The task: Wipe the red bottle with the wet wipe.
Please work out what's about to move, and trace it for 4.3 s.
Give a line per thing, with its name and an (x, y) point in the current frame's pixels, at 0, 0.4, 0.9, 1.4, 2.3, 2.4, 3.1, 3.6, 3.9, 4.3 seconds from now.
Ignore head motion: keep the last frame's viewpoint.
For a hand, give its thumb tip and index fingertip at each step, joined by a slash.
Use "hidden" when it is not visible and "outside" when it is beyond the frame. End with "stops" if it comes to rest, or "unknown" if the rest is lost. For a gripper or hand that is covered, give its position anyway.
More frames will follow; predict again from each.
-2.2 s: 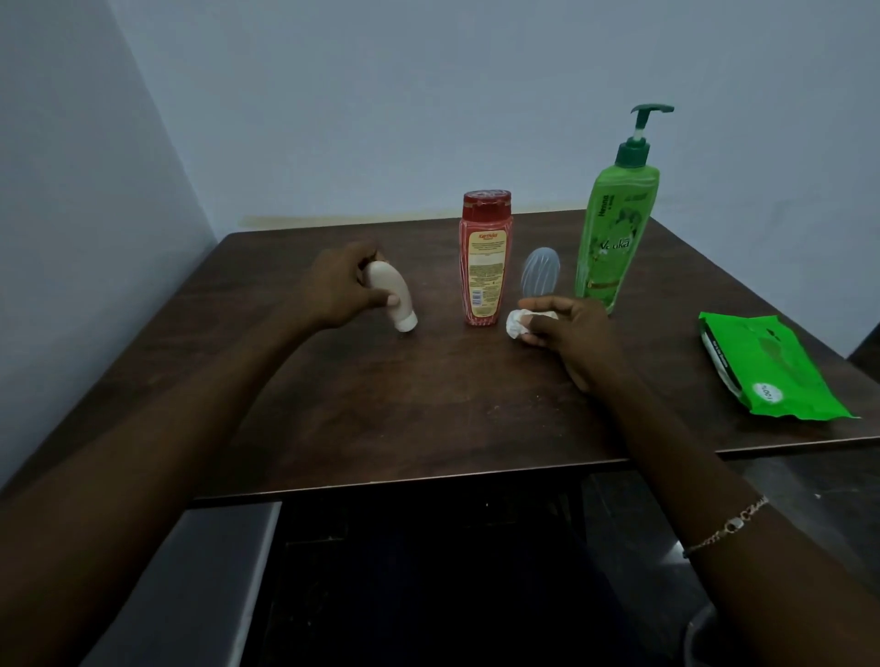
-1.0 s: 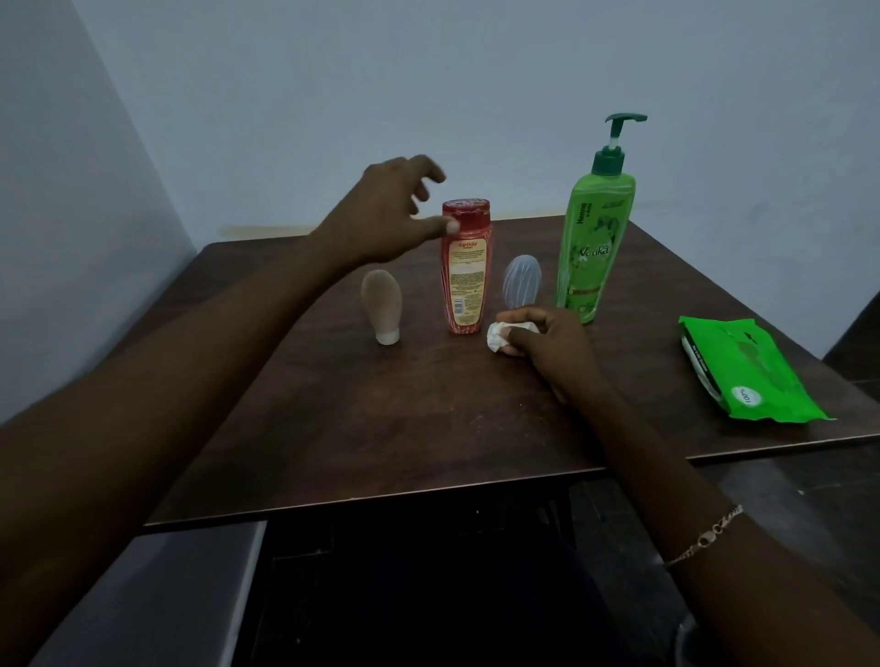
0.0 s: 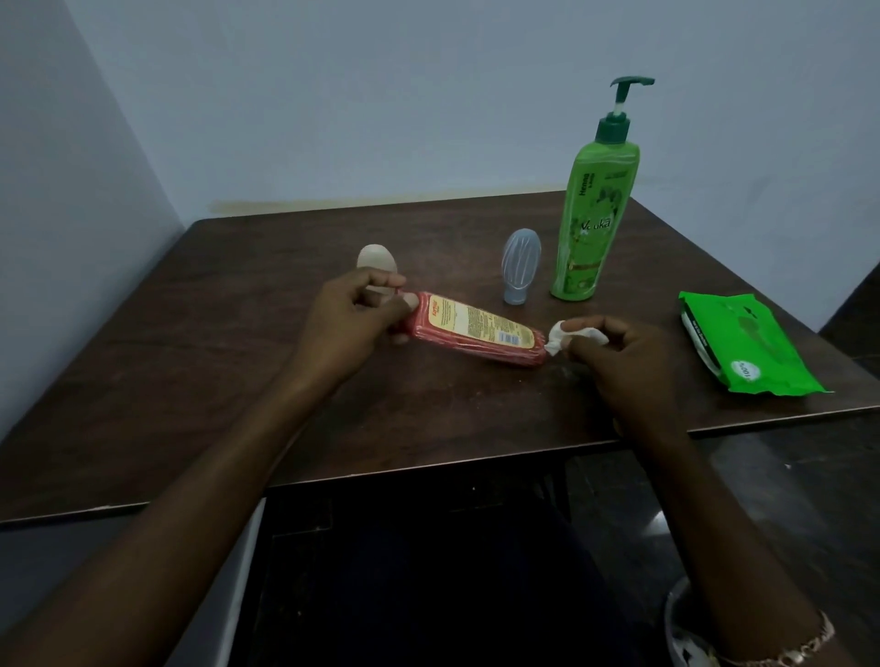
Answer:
red bottle: (467, 327) (472, 343) (474, 346) (466, 345) (468, 347) (463, 347) (430, 356) (472, 352) (471, 349) (506, 344)
white wet wipe: (568, 336) (563, 331) (557, 338) (506, 347) (521, 350) (484, 356) (431, 340) (539, 345) (536, 343) (428, 350)
left hand: (408, 301)/(405, 289) (423, 371)/(413, 325) (427, 369)/(418, 333) (425, 369)/(412, 326) (426, 373)/(413, 326) (427, 374)/(413, 327) (427, 382)/(413, 331) (429, 382)/(418, 324) (427, 382)/(415, 321) (427, 392)/(414, 326)
right hand: (569, 339)/(561, 327) (574, 334)/(572, 316) (560, 349)/(556, 321) (505, 358)/(502, 337) (520, 354)/(516, 341) (483, 358)/(479, 346) (431, 361)/(425, 326) (550, 353)/(534, 330) (544, 348)/(536, 331) (442, 368)/(426, 343)

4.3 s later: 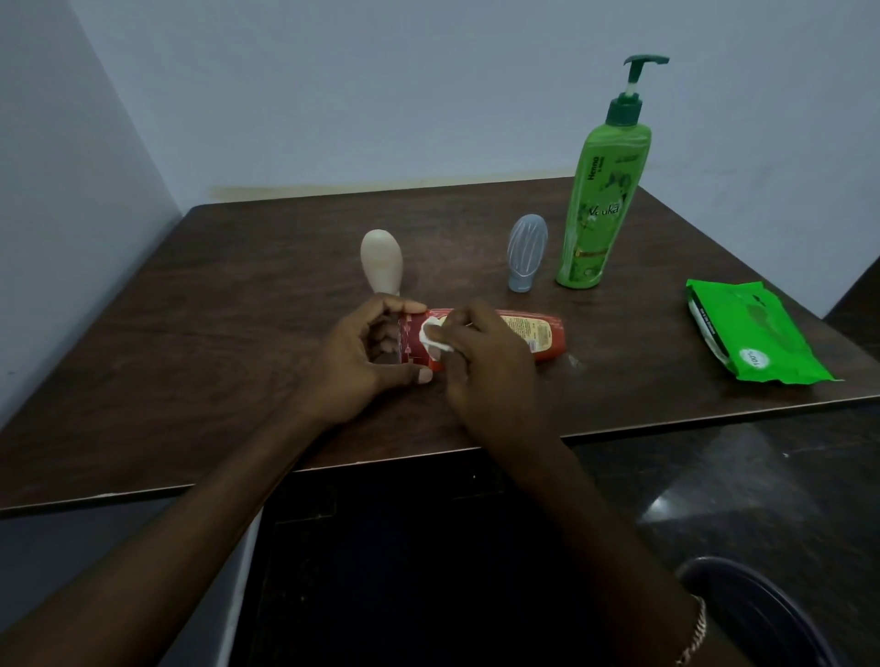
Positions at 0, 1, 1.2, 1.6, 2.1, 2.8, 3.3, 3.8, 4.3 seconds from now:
red bottle: (512, 331) (469, 336) (476, 336) (469, 337) (436, 340) (528, 333) (450, 338) (460, 347) (518, 333)
white wet wipe: (435, 337) (498, 315) (566, 325) (531, 314) (443, 314) (421, 318) (469, 315) (496, 336) (429, 341)
left hand: (433, 380)/(420, 313) (420, 369)/(416, 310) (421, 370)/(417, 312) (418, 371)/(416, 316) (421, 371)/(414, 314) (419, 373)/(406, 311) (416, 367)/(408, 318) (432, 373)/(427, 331) (416, 371)/(418, 340)
right hand: (449, 356)/(433, 330) (508, 321)/(496, 305) (570, 325)/(561, 305) (533, 323)/(525, 298) (447, 320)/(436, 292) (424, 347)/(414, 313) (475, 327)/(463, 309) (502, 343)/(492, 329) (447, 381)/(430, 349)

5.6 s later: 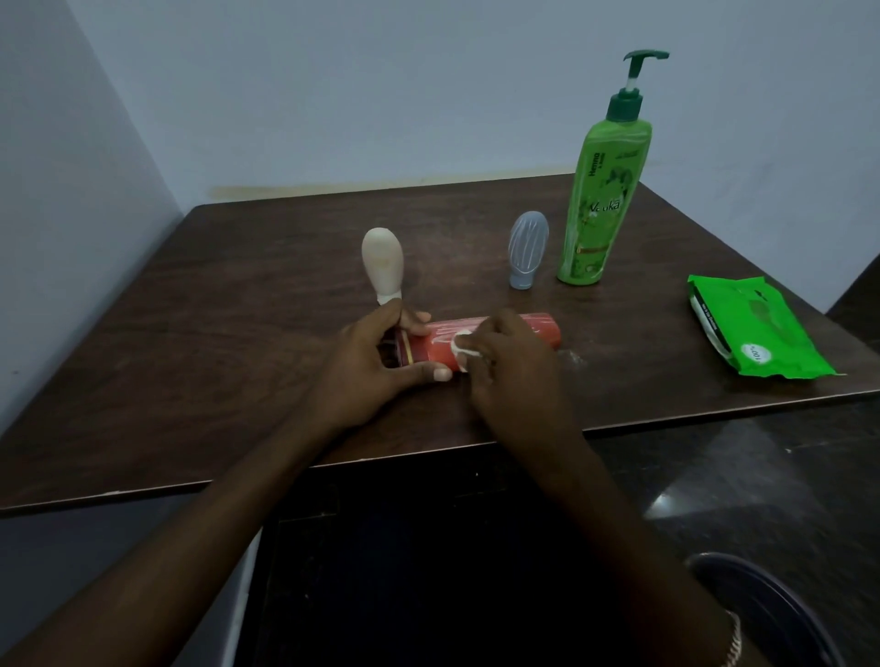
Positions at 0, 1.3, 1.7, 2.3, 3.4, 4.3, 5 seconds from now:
red bottle: (461, 334) (465, 348) (434, 360) (464, 350) (478, 347) (479, 346) (470, 347)
white wet wipe: (462, 351) (484, 336) (438, 339) (484, 340) (541, 312) (540, 312) (496, 322)
left hand: (450, 373)/(426, 332) (452, 389)/(438, 315) (452, 392)/(446, 324) (452, 392)/(439, 316) (453, 390)/(440, 319) stops
right hand: (472, 354)/(459, 345) (491, 353)/(479, 325) (454, 351)/(432, 328) (499, 349)/(482, 326) (545, 306)/(543, 310) (546, 317)/(535, 300) (506, 328)/(493, 307)

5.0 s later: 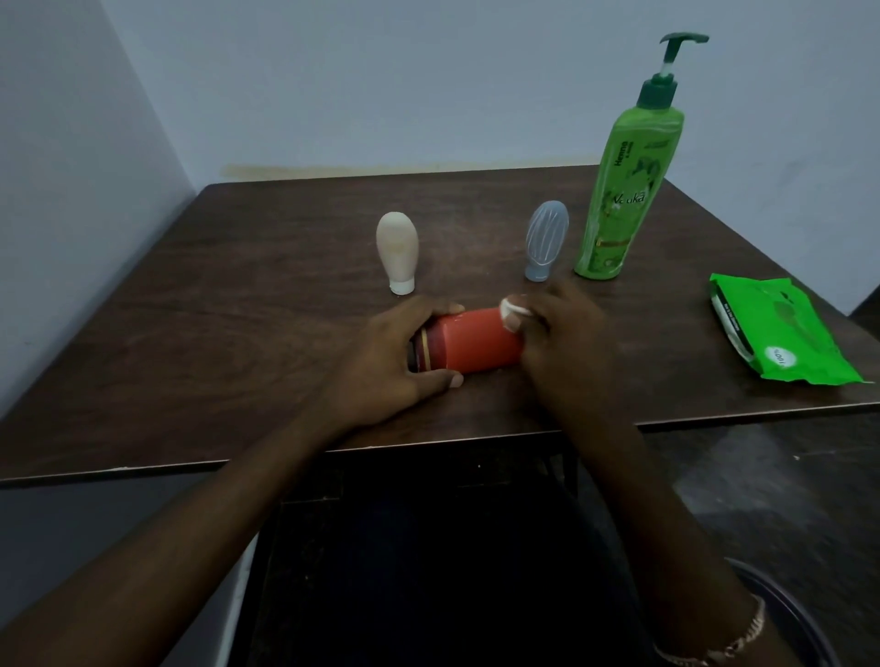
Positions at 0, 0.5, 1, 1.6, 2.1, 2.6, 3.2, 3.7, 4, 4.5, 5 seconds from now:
red bottle: (484, 338) (490, 332) (544, 332) (536, 324) (487, 326) (464, 285) (498, 271) (522, 332) (512, 330) (524, 336) (529, 338)
white wet wipe: (512, 314) (569, 319) (438, 332) (447, 334) (557, 305) (531, 335) (578, 285) (541, 301) (541, 313) (540, 305) (553, 291)
left hand: (458, 377)/(457, 306) (445, 363)/(449, 323) (452, 362)/(433, 336) (460, 364)/(446, 324) (458, 362)/(443, 326) (450, 272)/(442, 250) (529, 305)/(479, 233) (529, 361)/(510, 302) (522, 365)/(503, 304) (508, 355)/(499, 308) (528, 363)/(505, 302)
right hand: (521, 320)/(510, 298) (569, 324)/(562, 299) (457, 345)/(440, 339) (472, 350)/(452, 319) (557, 308)/(548, 286) (522, 341)/(517, 325) (576, 298)/(576, 267) (561, 314)/(549, 296) (562, 343)/(551, 316) (547, 311)/(557, 311) (551, 294)/(546, 308)

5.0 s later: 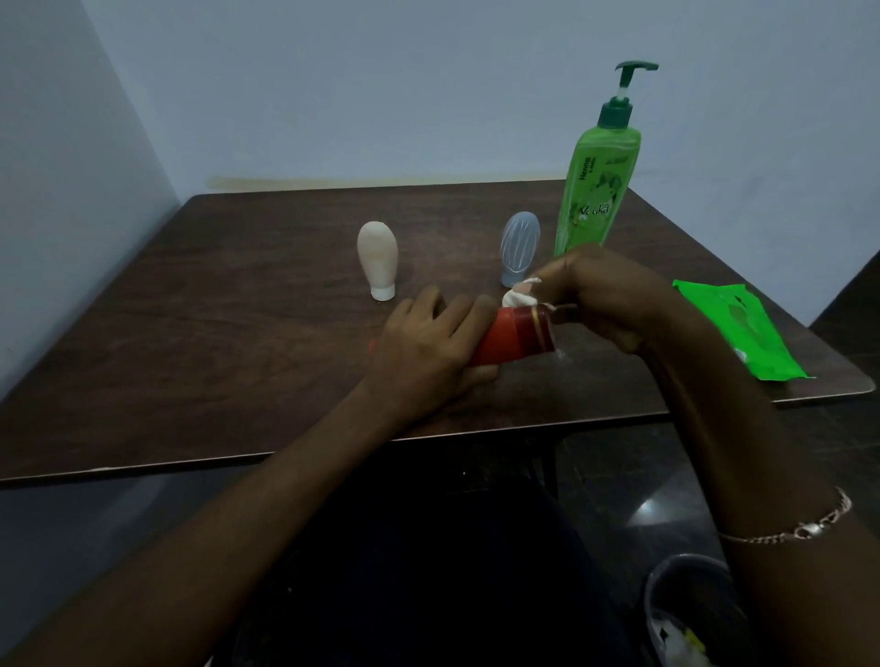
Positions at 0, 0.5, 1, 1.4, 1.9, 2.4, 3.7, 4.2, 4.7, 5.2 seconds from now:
red bottle: (500, 338) (445, 293) (429, 281) (434, 281) (431, 269) (423, 309) (430, 323) (430, 323) (427, 331) (427, 318)
white wet wipe: (521, 294) (500, 307) (468, 247) (485, 254) (474, 262) (521, 239) (466, 279) (489, 311) (451, 316) (479, 267)
left hand: (500, 362)/(477, 305) (477, 313)/(427, 271) (461, 300)/(436, 249) (466, 303)/(437, 260) (477, 280)/(416, 247) (436, 341)/(435, 261) (442, 351)/(441, 288) (442, 351)/(438, 295) (443, 355)/(442, 301) (435, 347)/(431, 295)
right hand: (519, 297)/(515, 310) (505, 308)/(490, 295) (467, 256)/(450, 230) (491, 255)/(479, 245) (461, 262)/(469, 249) (530, 239)/(527, 210) (479, 280)/(464, 243) (504, 315)/(486, 290) (465, 335)/(459, 328) (499, 275)/(479, 253)

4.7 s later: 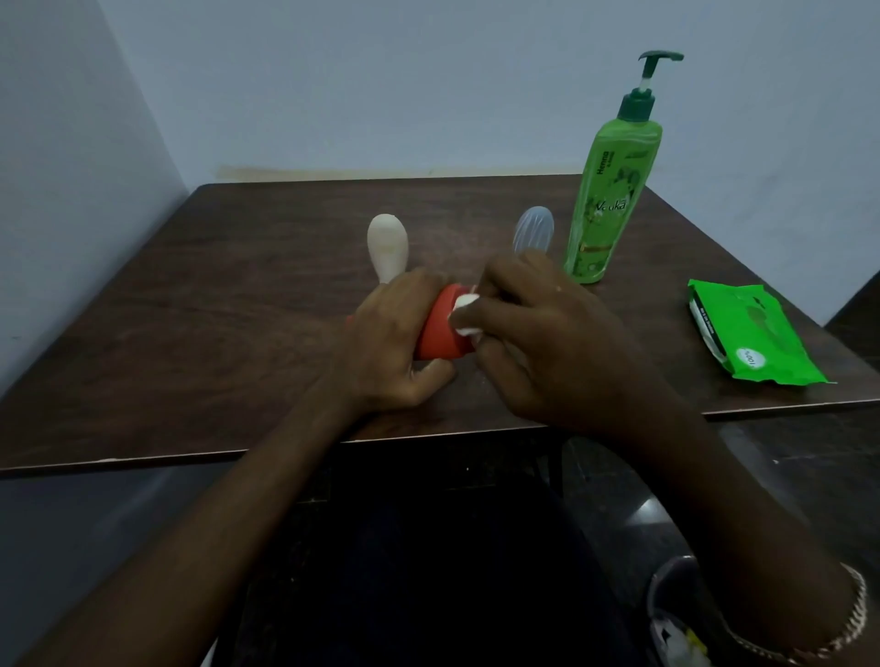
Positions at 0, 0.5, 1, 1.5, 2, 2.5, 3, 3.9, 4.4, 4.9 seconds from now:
red bottle: (439, 327) (439, 314) (444, 327) (445, 323) (384, 276) (396, 297) (405, 299) (412, 302) stops
white wet wipe: (465, 314) (495, 263) (484, 285) (503, 326) (526, 317) (465, 295) (487, 286) (477, 305) (478, 297) (496, 302)
left hand: (454, 352)/(454, 298) (447, 344)/(443, 291) (450, 355)/(450, 298) (451, 355)/(442, 288) (374, 233)/(376, 237) (371, 260)/(390, 275) (378, 263)/(395, 276) (386, 267)/(402, 278) (388, 264)/(406, 278) (382, 265)/(399, 275)
right hand: (480, 333)/(472, 325) (516, 271)/(496, 249) (489, 281)/(461, 270) (500, 311)/(482, 326) (543, 309)/(530, 294) (475, 299)/(476, 269) (499, 298)/(498, 277) (497, 325)/(482, 296) (497, 307)/(488, 284) (501, 299)/(497, 278)

